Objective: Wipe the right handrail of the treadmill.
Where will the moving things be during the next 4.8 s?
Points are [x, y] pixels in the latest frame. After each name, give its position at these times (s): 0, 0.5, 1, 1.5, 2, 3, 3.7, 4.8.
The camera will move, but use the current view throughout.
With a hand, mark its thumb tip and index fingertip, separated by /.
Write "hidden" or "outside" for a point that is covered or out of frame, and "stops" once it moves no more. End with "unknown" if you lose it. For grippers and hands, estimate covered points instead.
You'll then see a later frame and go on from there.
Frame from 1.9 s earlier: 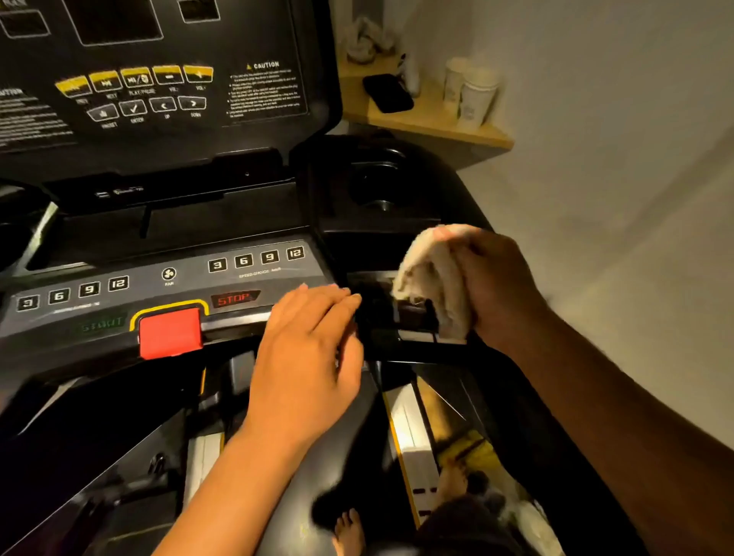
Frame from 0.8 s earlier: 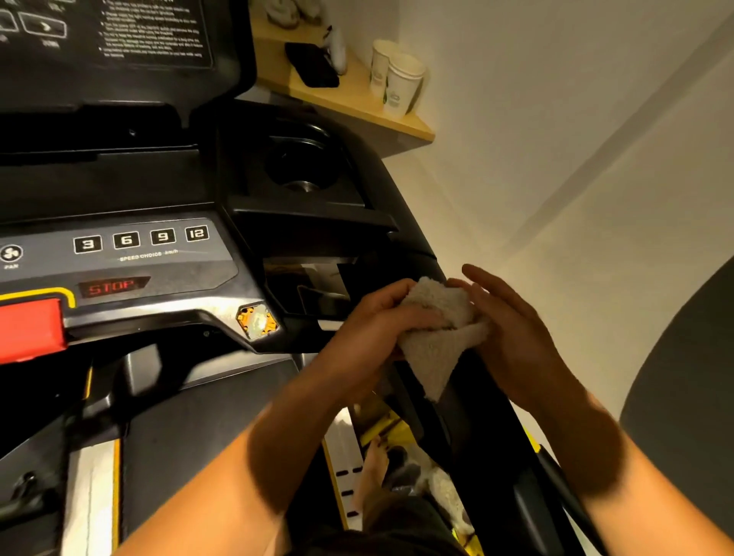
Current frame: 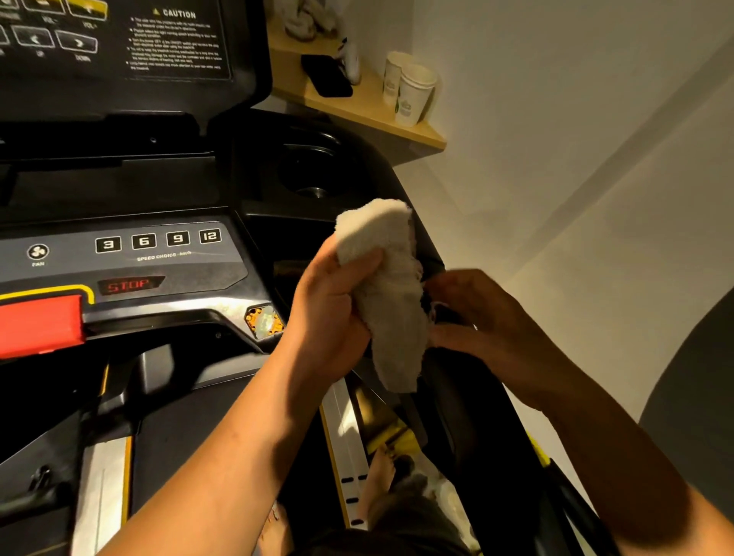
small white towel: [387, 292] [489, 374] [498, 366] [456, 348] [416, 255] [468, 400] [479, 437] hidden
left hand: [380, 255]/[387, 220] [436, 343]/[433, 305] [491, 402]/[511, 390] [445, 407]/[437, 365] [356, 369]/[364, 315] [348, 371]/[366, 321] [354, 382]/[362, 321] unknown
right hand: [423, 332]/[423, 290] [490, 385]/[481, 360] [480, 343]/[477, 297] [470, 366]/[456, 332] [404, 283]/[423, 236] [457, 455]/[455, 384] [467, 415]/[487, 366] unknown

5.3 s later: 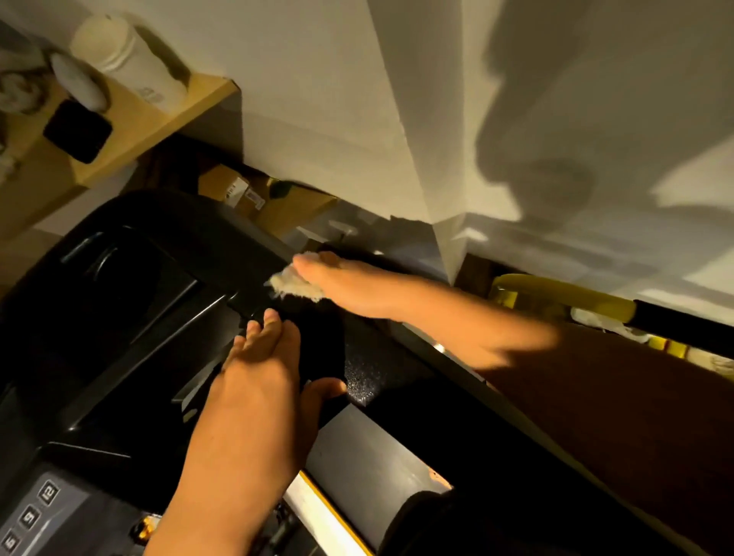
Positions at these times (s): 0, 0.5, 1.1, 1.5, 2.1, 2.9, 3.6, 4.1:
small white towel: hidden [379, 368] [621, 544] [401, 420] [375, 370] [396, 315] [483, 503] [425, 421]

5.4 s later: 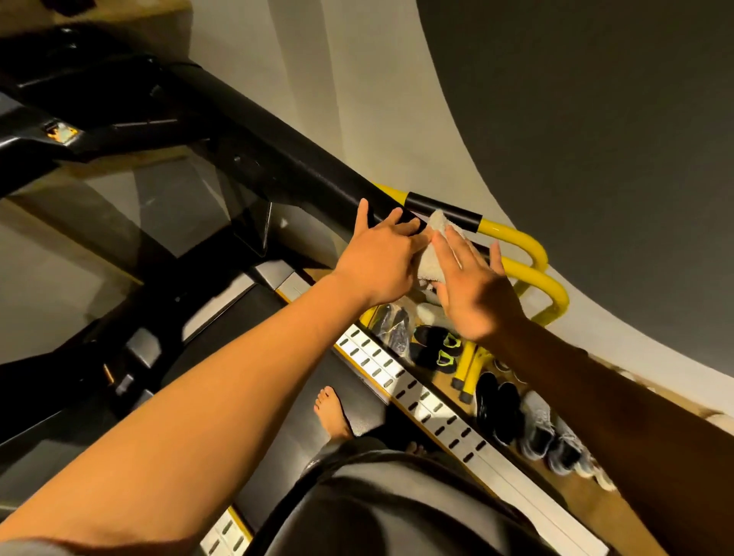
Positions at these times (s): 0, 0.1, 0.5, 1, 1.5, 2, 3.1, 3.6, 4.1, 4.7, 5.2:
small white towel: [434, 252] [438, 260] [458, 271] [357, 186] [206, 101] [197, 90] [241, 177] [280, 182] [288, 177] [363, 234] [470, 298]
left hand: [415, 259]/[434, 226] [417, 267]/[441, 233] [404, 278]/[435, 234] [340, 236]/[342, 178] [229, 145]/[205, 109] [227, 139]/[216, 122] [246, 182]/[248, 183] [315, 187]/[305, 188] [320, 182]/[294, 182] [407, 234]/[390, 236] [460, 303]/[461, 304]
right hand: [439, 285]/[439, 236] [446, 283]/[447, 234] [461, 294]/[463, 244] [355, 227]/[347, 183] [227, 141]/[201, 104] [227, 105]/[213, 86] [254, 131]/[253, 105] [286, 142]/[283, 128] [473, 240]/[462, 242] [500, 311]/[492, 295] [491, 307]/[492, 299]

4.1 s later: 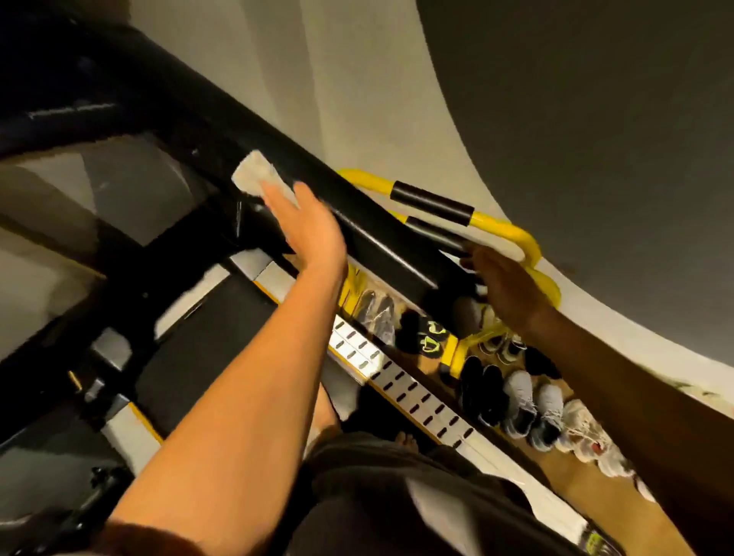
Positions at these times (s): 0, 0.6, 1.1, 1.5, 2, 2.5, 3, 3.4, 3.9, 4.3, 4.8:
small white towel: [259, 178] [352, 249] [473, 323] [481, 309] [446, 277] [459, 291] [459, 278] [460, 280] [425, 257] [435, 249] [440, 262]
left hand: [298, 185]/[267, 182] [403, 251]/[382, 246] [463, 332]/[464, 330] [437, 342]/[459, 319] [451, 297]/[435, 226] [452, 302]/[439, 227] [455, 308]/[452, 238] [444, 310]/[443, 244] [370, 251]/[379, 215] [352, 228]/[358, 192] [275, 176]/[274, 133]
right hand: [475, 253]/[461, 251] [504, 333]/[495, 312] [495, 332]/[495, 318] [504, 312]/[524, 300] [466, 276]/[463, 249] [479, 283]/[467, 266] [490, 268]/[467, 277] [487, 269]/[462, 279] [442, 252]/[439, 247] [426, 227]/[420, 251] [421, 232]/[432, 247]

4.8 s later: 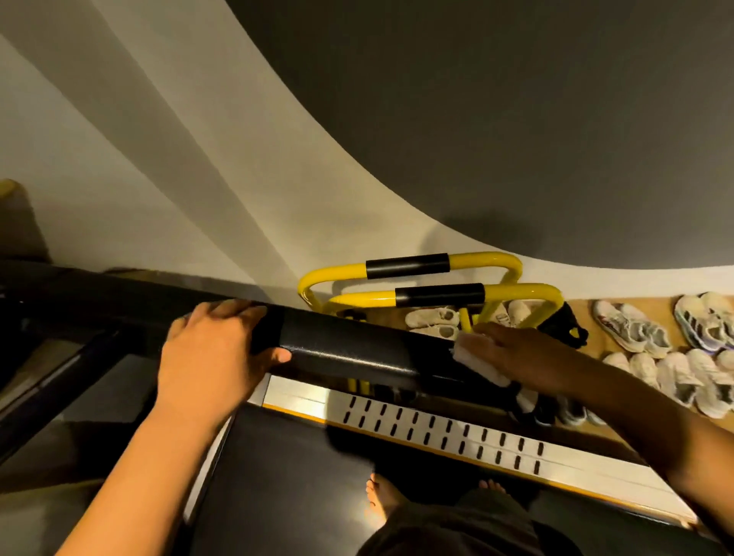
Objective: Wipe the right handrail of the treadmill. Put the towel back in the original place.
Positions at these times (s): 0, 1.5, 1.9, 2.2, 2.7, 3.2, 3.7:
small white towel: [478, 359] hidden outside outside outside outside outside
left hand: [284, 360]/[262, 317] [305, 307]/[295, 298] outside outside outside outside outside

